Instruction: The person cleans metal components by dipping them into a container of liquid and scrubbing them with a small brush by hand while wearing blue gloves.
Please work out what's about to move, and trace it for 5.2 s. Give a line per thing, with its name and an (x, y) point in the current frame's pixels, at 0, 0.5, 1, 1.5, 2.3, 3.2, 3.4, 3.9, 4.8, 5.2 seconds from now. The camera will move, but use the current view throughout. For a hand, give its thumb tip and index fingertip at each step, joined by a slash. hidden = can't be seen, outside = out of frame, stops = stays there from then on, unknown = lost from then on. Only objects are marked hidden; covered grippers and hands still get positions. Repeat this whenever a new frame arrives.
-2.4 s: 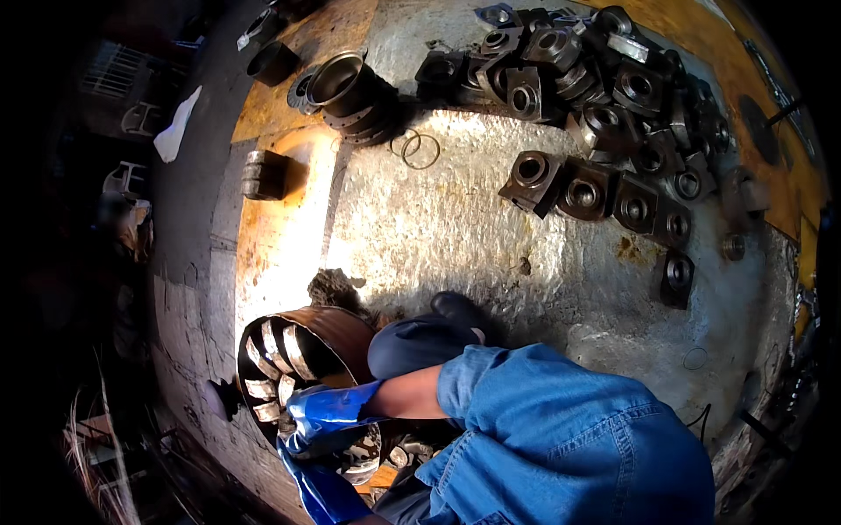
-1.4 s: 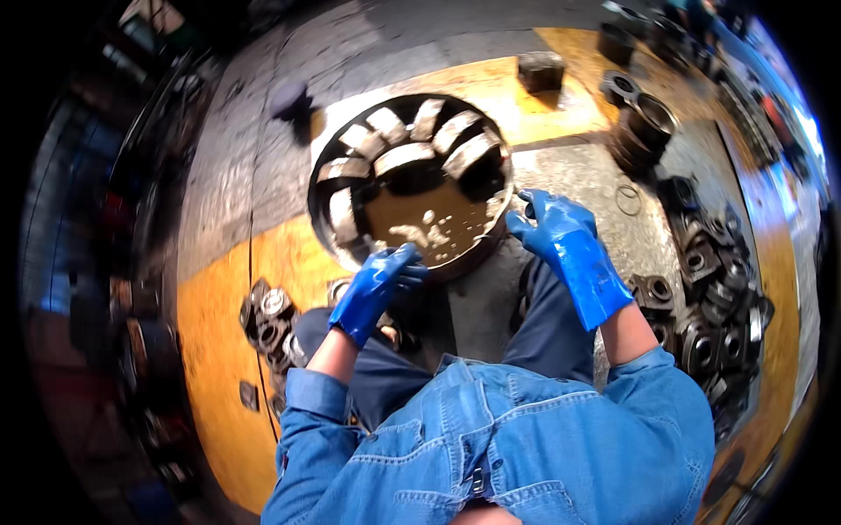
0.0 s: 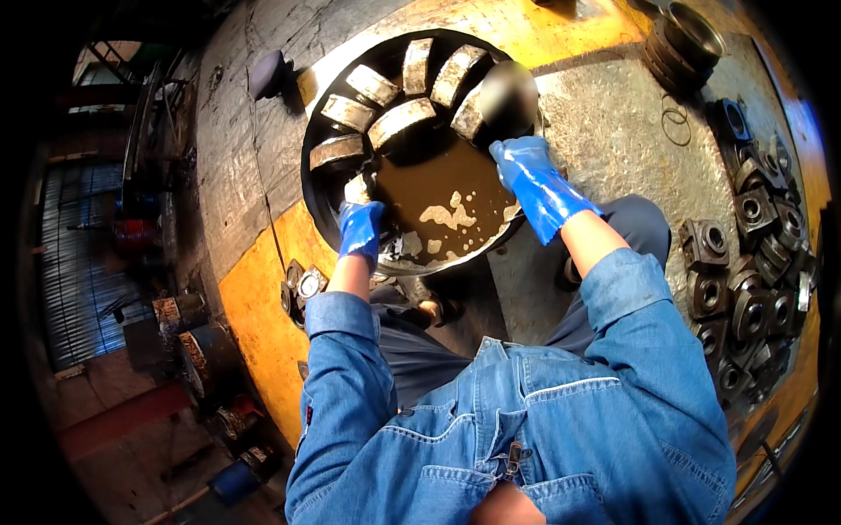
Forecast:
metal bearing housing block: (359, 189) (411, 180) (417, 201) (417, 201) (417, 184) (400, 193) (396, 193) (393, 196) (396, 193) (387, 195)
thin metal scraping tool: hidden hidden hidden hidden (464, 158) (446, 198) (435, 199) (452, 199) (452, 197) (464, 214)
left hand: (384, 206)/(377, 203) (434, 196)/(407, 191) (515, 218)/(496, 209) (472, 204)/(466, 205) (437, 203)/(391, 188) (415, 211)/(382, 202) (406, 212)/(377, 203) (404, 216)/(383, 207) (411, 212)/(389, 202) (409, 210)/(392, 188)
right hand: (510, 162)/(503, 153) (510, 164)/(502, 149) (493, 162)/(495, 149) (477, 158)/(480, 166) (487, 190)/(488, 186) (492, 238)/(483, 215) (475, 228)/(473, 211) (476, 211)/(479, 205) (479, 207)/(484, 204) (483, 217)/(485, 212)

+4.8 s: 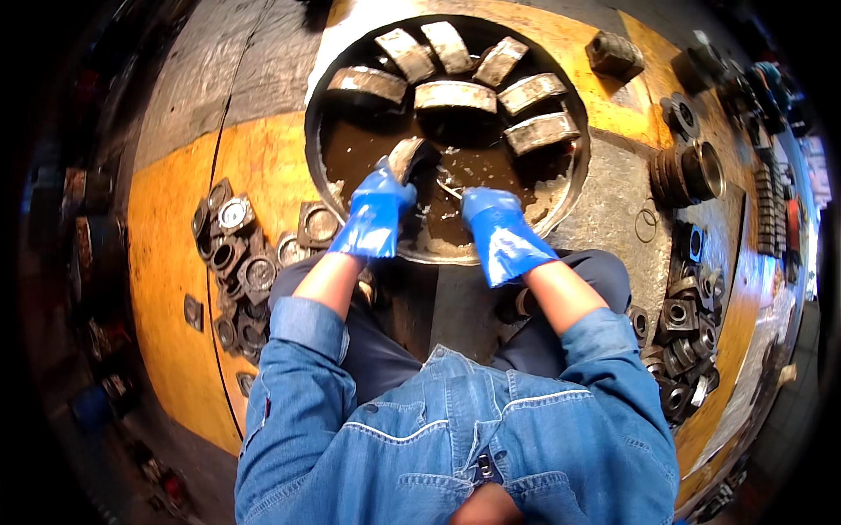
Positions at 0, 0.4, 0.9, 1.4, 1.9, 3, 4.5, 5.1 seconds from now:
metal bearing housing block: (411, 160) (406, 158) (415, 155) (406, 161) (411, 159) (401, 160) (391, 167) (397, 170)
thin metal scraping tool: (451, 190) (456, 213) (461, 205) (445, 206) (489, 219) hidden hidden hidden
small brush with red-tipped handle: hidden hidden hidden hidden hidden hidden (426, 166) (485, 174)
left hand: (408, 186)/(384, 164) (410, 183)/(399, 153) (417, 185)/(391, 163) (406, 188)/(382, 165) (426, 178)/(398, 163) (398, 160)/(400, 171) (373, 150)/(381, 175) (376, 157)/(379, 163)
right hand: (475, 213)/(476, 211) (476, 224)/(475, 219) (479, 219)/(482, 216) (471, 226)/(472, 222) (523, 230)/(523, 220) (541, 185)/(548, 183) (416, 173)/(412, 166) (489, 154)/(484, 161)

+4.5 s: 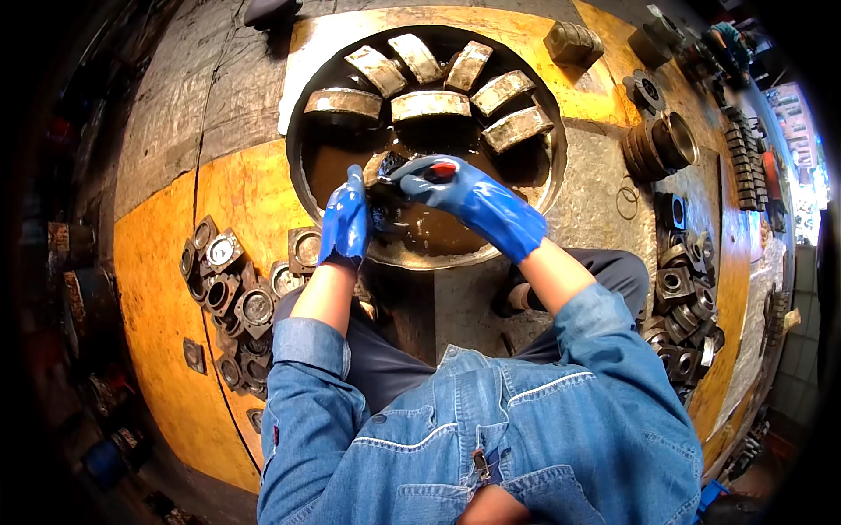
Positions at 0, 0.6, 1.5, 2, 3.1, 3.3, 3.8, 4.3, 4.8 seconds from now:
small brush with red-tipped handle: (414, 176) (469, 177) (410, 201) (440, 172) (419, 192) (403, 189) (377, 200) (403, 213) (409, 179)
left hand: (360, 166)/(369, 191) (363, 173)/(365, 179) (365, 189)/(367, 164) (368, 190)/(368, 168) (353, 179)/(348, 178) (351, 187)/(352, 175) (357, 205)/(358, 171) (367, 171)/(382, 178) (366, 172)/(381, 181)
right hand: (405, 184)/(400, 178) (471, 157)/(466, 164) (406, 191)/(401, 194) (439, 175)/(438, 182) (436, 180)/(421, 183) (418, 175)/(404, 179) (417, 189)/(423, 180) (387, 215)/(396, 207) (396, 192)/(398, 196)

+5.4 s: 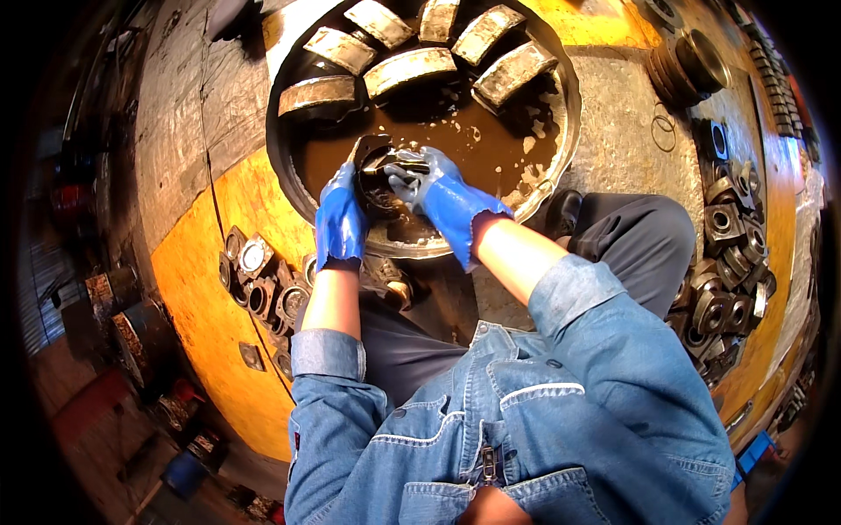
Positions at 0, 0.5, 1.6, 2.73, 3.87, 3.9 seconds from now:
small brush with red-tipped handle: (401, 163) (389, 174) (404, 157) (393, 193) (405, 161) (404, 164)
right hand: (422, 143)/(397, 150) (390, 194)/(387, 192) (391, 183)/(394, 184) (397, 193)/(403, 191) (397, 157)/(386, 166) (399, 153)/(387, 161)

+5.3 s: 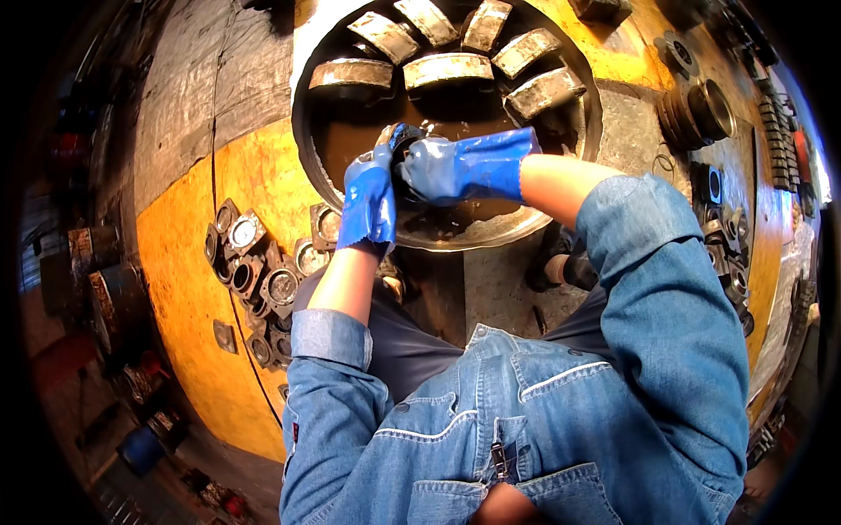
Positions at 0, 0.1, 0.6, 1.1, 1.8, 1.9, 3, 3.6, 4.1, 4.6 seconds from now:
small brush with red-tipped handle: hidden hidden (430, 152) (431, 151) hidden hidden (440, 159) (417, 179) (404, 176) (421, 173)
right hand: (416, 184)/(419, 178) (420, 187)/(421, 179) (433, 143)/(416, 148) (422, 179)/(422, 156) (443, 187)/(429, 171) (441, 185)/(428, 168) (438, 141)/(428, 145) (424, 199)/(427, 186) (410, 184)/(412, 179) (420, 192)/(422, 176)

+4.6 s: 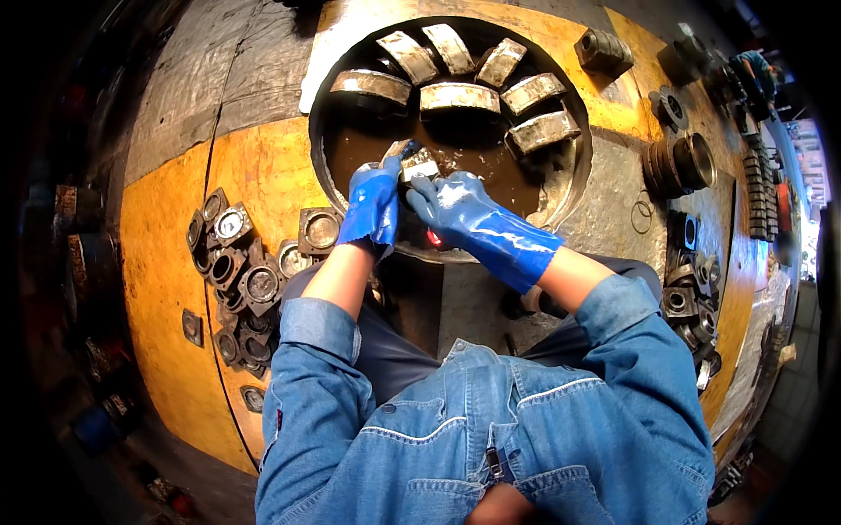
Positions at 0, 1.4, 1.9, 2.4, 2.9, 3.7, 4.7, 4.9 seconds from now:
metal bearing housing block: (405, 160) (423, 158) (427, 157) (435, 154) (428, 157) stops
small brush with red-tipped handle: (424, 188) (443, 188) (465, 165) (461, 172) (461, 177) (451, 181) (494, 182) (501, 163)
left hand: (400, 154)/(410, 170) (426, 161)/(427, 168) (434, 169)/(426, 174) (436, 170)/(425, 173) (439, 171)/(429, 178) (438, 172)/(429, 178) (442, 174)/(429, 176) (443, 179)/(423, 173)
right hand: (422, 205)/(424, 191) (447, 187)/(447, 177) (450, 184)/(460, 179) (447, 193)/(458, 192) (456, 177)/(447, 160) (447, 201)/(452, 191) (482, 173)/(484, 180) (500, 155)/(494, 172)

